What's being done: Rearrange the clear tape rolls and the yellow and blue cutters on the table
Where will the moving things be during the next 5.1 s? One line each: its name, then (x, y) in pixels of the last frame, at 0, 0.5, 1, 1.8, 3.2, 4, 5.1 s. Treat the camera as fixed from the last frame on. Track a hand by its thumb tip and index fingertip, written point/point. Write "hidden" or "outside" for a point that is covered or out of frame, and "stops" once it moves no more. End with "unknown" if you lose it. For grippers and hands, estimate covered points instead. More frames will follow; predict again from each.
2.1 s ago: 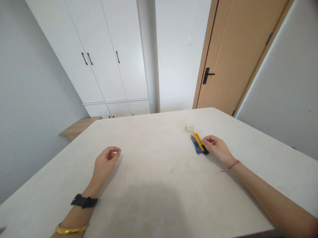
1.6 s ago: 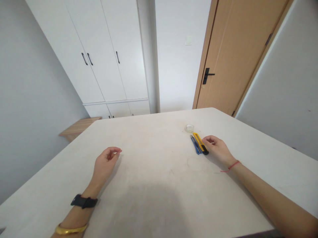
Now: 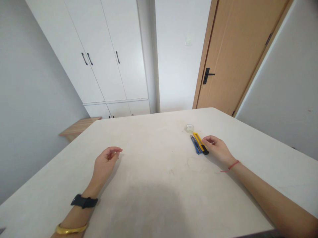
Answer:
yellow cutter: (201, 143) (201, 143) (201, 143) (201, 143) (197, 138) (164, 162) hidden
blue cutter: (196, 145) (196, 145) (196, 145) (196, 145) (195, 142) (157, 167) hidden
clear tape roll: (189, 127) (189, 127) (189, 127) (153, 144) hidden (117, 140) (117, 140)
clear tape roll: (189, 128) (189, 128) (189, 128) (152, 147) hidden (116, 145) (116, 145)
clear tape roll: (189, 130) (189, 130) (189, 130) (149, 151) hidden (116, 148) (116, 148)
left hand: (119, 152)/(120, 150) (121, 151)/(119, 150) (120, 149)/(117, 147) (130, 156)/(129, 149) (133, 146)/(130, 136) (166, 179)/(163, 155) (121, 157)/(126, 147)
right hand: (202, 140)/(202, 143) (202, 140)/(202, 143) (190, 131)/(192, 122) (153, 152)/(152, 142) (193, 142)/(194, 140) (168, 157)/(165, 148) (182, 149)/(179, 145)

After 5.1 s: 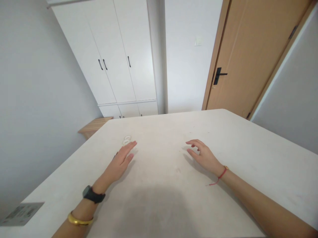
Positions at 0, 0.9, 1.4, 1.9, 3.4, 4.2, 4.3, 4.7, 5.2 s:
left hand: (132, 154)/(136, 144) (145, 148)/(145, 152) stops
right hand: (189, 149)/(186, 145) (197, 141)/(197, 145) stops

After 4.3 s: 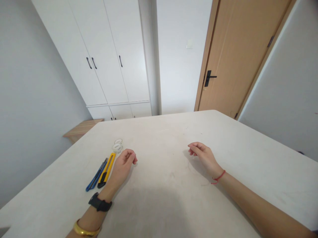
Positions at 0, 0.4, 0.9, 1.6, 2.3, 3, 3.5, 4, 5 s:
yellow cutter: (107, 170) (107, 170) (107, 170) (107, 170) (108, 172) (109, 174) (153, 176) (157, 173) (157, 173)
clear tape roll: (118, 147) (118, 147) (118, 147) (118, 147) (119, 148) (120, 150) (140, 152) (163, 154) (163, 154)
left hand: (136, 153)/(135, 158) (135, 153)/(135, 158) (135, 153)/(134, 158) (136, 153)/(135, 157) (123, 148)/(123, 150) (126, 152)/(124, 142) (161, 153)/(160, 143) (129, 143)/(129, 139) (131, 147)/(134, 146)
right hand: (189, 145)/(189, 148) (189, 144)/(189, 148) (189, 145)/(189, 148) (189, 145)/(190, 148) (187, 145)/(188, 148) (187, 145)/(187, 148) (185, 148)/(185, 151) (183, 150)/(182, 153) (177, 153)/(171, 145)

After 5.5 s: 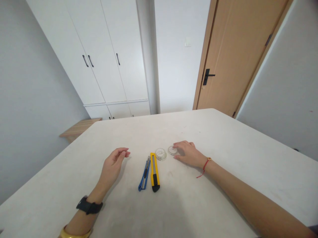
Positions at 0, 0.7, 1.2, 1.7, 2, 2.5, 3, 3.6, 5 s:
clear tape roll: (172, 150) (185, 145) stops
clear tape roll: (160, 153) (160, 153) (160, 153) (160, 153) (160, 153) (160, 153) (183, 141) stops
right hand: (174, 156)/(172, 150) (187, 148)/(186, 143) (186, 148)/(185, 141) (186, 148)/(185, 141) (178, 149)/(176, 142) (161, 159)/(159, 148) (181, 144)/(182, 136) (184, 146)/(185, 138) (185, 147)/(185, 139)

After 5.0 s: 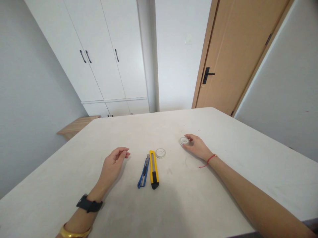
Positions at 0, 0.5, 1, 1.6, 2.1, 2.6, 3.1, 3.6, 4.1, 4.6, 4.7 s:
clear tape roll: (160, 153) (160, 153) (160, 153) (163, 150) (185, 139) stops
left hand: (127, 151)/(128, 150) (126, 150)/(128, 150) (126, 150)/(128, 150) (125, 150)/(127, 149) (126, 150)/(127, 150) (126, 150)/(127, 150) (126, 150)/(127, 150) (125, 150)/(127, 150) (126, 150)/(127, 150) (131, 154)/(134, 151) (138, 165)/(141, 155)
right hand: (184, 145)/(184, 137) (184, 146)/(184, 137) (167, 154)/(164, 143) (164, 152)/(161, 145) (185, 143)/(183, 136) (185, 142)/(183, 135) (185, 142)/(182, 134) (185, 144)/(183, 134) (185, 144)/(184, 132) (156, 193)/(148, 165) (155, 198)/(147, 170)

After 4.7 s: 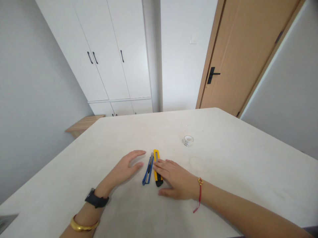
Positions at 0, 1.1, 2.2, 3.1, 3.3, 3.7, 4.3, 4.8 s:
yellow cutter: (158, 168) (205, 167) stops
blue cutter: (149, 170) (152, 170) (198, 169) stops
left hand: (143, 163)/(145, 153) (152, 186)/(156, 161) (212, 186)/(197, 160) stops
right hand: (158, 195)/(151, 168) (213, 186)/(202, 167) (214, 191)/(198, 159) (214, 190)/(199, 158) (214, 191)/(198, 158) (214, 190)/(199, 158) (213, 178)/(202, 152) (199, 144)/(198, 141)

